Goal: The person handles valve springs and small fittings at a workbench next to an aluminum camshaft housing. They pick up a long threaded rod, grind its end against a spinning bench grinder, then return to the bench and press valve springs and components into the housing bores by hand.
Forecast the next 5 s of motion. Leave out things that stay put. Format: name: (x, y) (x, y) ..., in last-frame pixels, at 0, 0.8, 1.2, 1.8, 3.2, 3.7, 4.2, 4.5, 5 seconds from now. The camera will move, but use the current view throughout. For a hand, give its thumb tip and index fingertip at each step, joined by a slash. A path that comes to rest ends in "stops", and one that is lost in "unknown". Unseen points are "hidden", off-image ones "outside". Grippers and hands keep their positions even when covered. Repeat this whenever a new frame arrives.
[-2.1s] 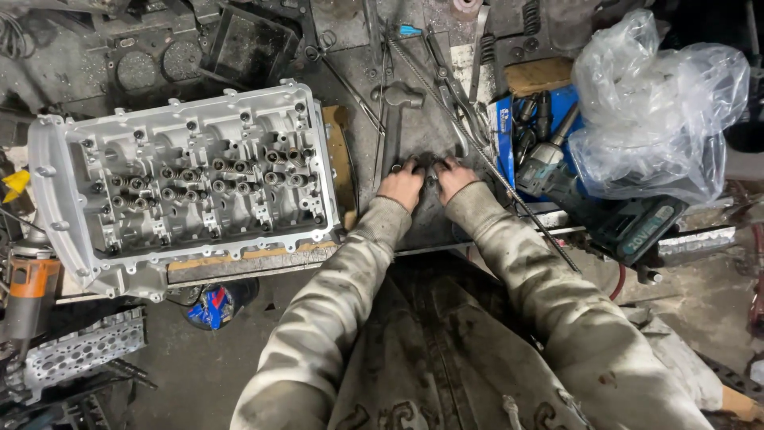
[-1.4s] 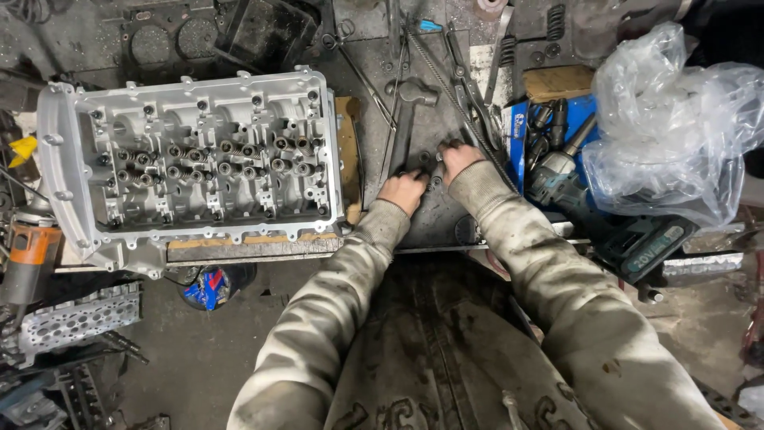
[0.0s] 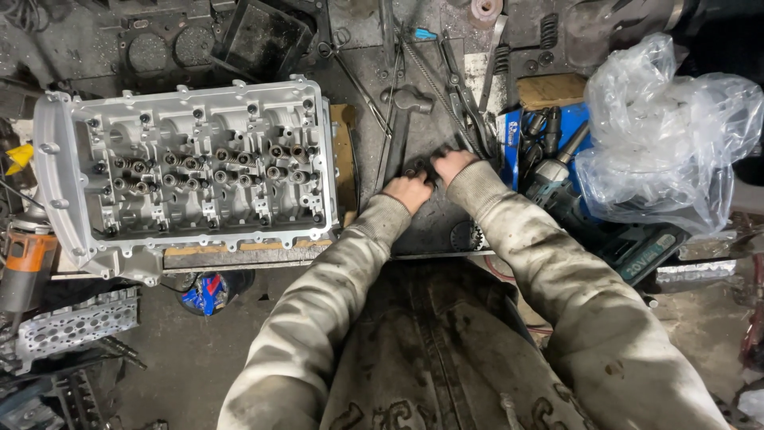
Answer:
bunch of small metal valve spring retainers: (419, 172) (420, 160) (415, 161) (416, 195) (412, 208) (226, 204) (240, 147) stops
bunch of small metal valve spring retainers: (437, 159) (433, 180) (430, 183) (432, 182) (381, 147) (295, 153) (286, 148) stops
left hand: (421, 191)/(423, 189) (419, 173)/(422, 168) (416, 176)/(420, 168) (418, 208)/(425, 197) (415, 220)/(417, 210) (235, 214)/(229, 198) (234, 164)/(239, 145) (230, 165)/(237, 140) (240, 162)/(242, 139)
right hand: (447, 173)/(437, 162) (442, 202)/(434, 193) (441, 202)/(436, 196) (442, 197)/(431, 186) (372, 159)/(373, 144) (294, 161)/(296, 144) (286, 164)/(286, 149) (284, 163)/(284, 147) (293, 167)/(288, 149)

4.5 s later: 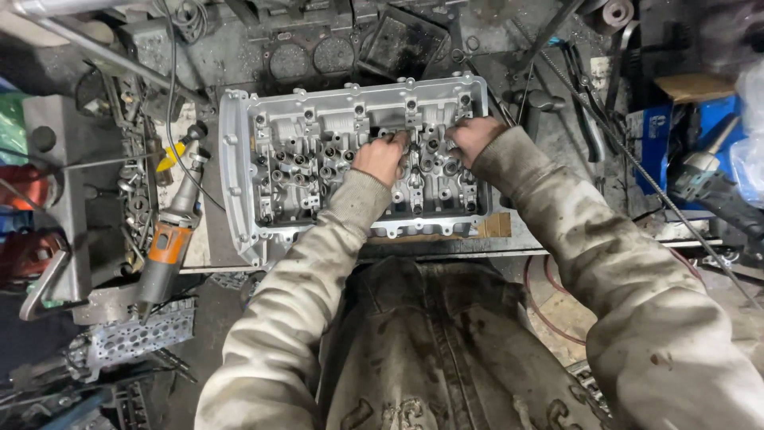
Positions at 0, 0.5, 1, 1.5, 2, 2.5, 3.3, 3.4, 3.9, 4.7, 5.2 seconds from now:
bunch of small metal valve spring retainers: (401, 141) (397, 140) (397, 145) (397, 146) (392, 144) (376, 143) (378, 144) (375, 144) (324, 154) stops
bunch of small metal valve spring retainers: (452, 141) (450, 143) (449, 145) (451, 145) (438, 139) (431, 145) (432, 146) (431, 146) (371, 140) (340, 152) (342, 154)
left hand: (392, 158)/(401, 134) (398, 155)/(401, 134) (397, 158)/(399, 137) (400, 158)/(400, 139) (397, 155)/(393, 136) (379, 153)/(374, 136) (385, 156)/(377, 136) (383, 154)/(374, 135) (335, 162)/(326, 145) stops
right hand: (452, 153)/(452, 138) (457, 158)/(452, 141) (456, 152)/(451, 143) (462, 154)/(455, 143) (445, 149)/(438, 137) (445, 145)/(447, 150) (441, 146)/(448, 149) (438, 148)/(447, 146) (373, 157)/(376, 144) (356, 161)/(358, 161) (352, 164)/(354, 160)

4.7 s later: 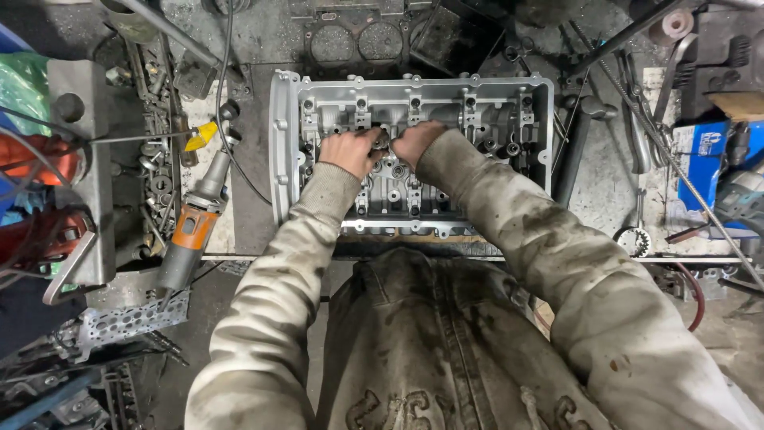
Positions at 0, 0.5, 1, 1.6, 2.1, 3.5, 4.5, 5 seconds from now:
bunch of small metal valve spring retainers: (380, 141) (380, 143) (378, 142) (375, 142) (323, 147) (329, 141) (327, 145) (339, 142)
bunch of small metal valve spring retainers: (396, 146) (398, 147) (396, 145) (398, 146) (401, 150) (347, 148) stops
left hand: (382, 154)/(377, 130) (383, 157)/(375, 132) (382, 157)/(373, 133) (381, 156)/(373, 133) (330, 159)/(318, 132) (319, 150)/(320, 153) (317, 149)/(313, 152) (324, 151)/(325, 151)
right hand: (412, 156)/(413, 157) (408, 159)/(409, 155) (408, 159)/(407, 155) (404, 164)/(406, 154) (402, 161)/(405, 152) (351, 163)/(354, 150) (360, 157)/(354, 153) (360, 154)/(359, 155)

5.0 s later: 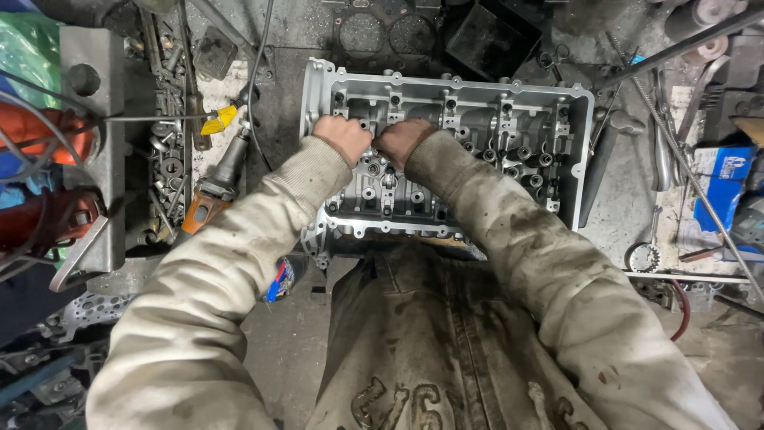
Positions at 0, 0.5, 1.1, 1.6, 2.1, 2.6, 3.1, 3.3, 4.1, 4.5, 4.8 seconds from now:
bunch of small metal valve spring retainers: (368, 139) (356, 131) (408, 143) hidden hidden hidden hidden hidden hidden hidden hidden
left hand: (351, 147)/(352, 147) (343, 156)/(341, 151) (405, 151)/(402, 146) (398, 147)/(396, 145) (409, 146)/(403, 140) (407, 156)/(390, 145) (406, 160)/(395, 146) (421, 165)/(417, 142) (469, 156)/(467, 142) (523, 169)/(522, 147) (524, 161)/(524, 145)
right hand: (390, 153)/(388, 154) (418, 143)/(413, 125) (435, 162)/(435, 143) (430, 161)/(434, 142) (435, 162)/(431, 129) (435, 167)/(431, 135) (439, 167)/(435, 132) (476, 162)/(476, 131) (495, 168)/(497, 149) (546, 175)/(551, 154) (546, 170)/(555, 155)

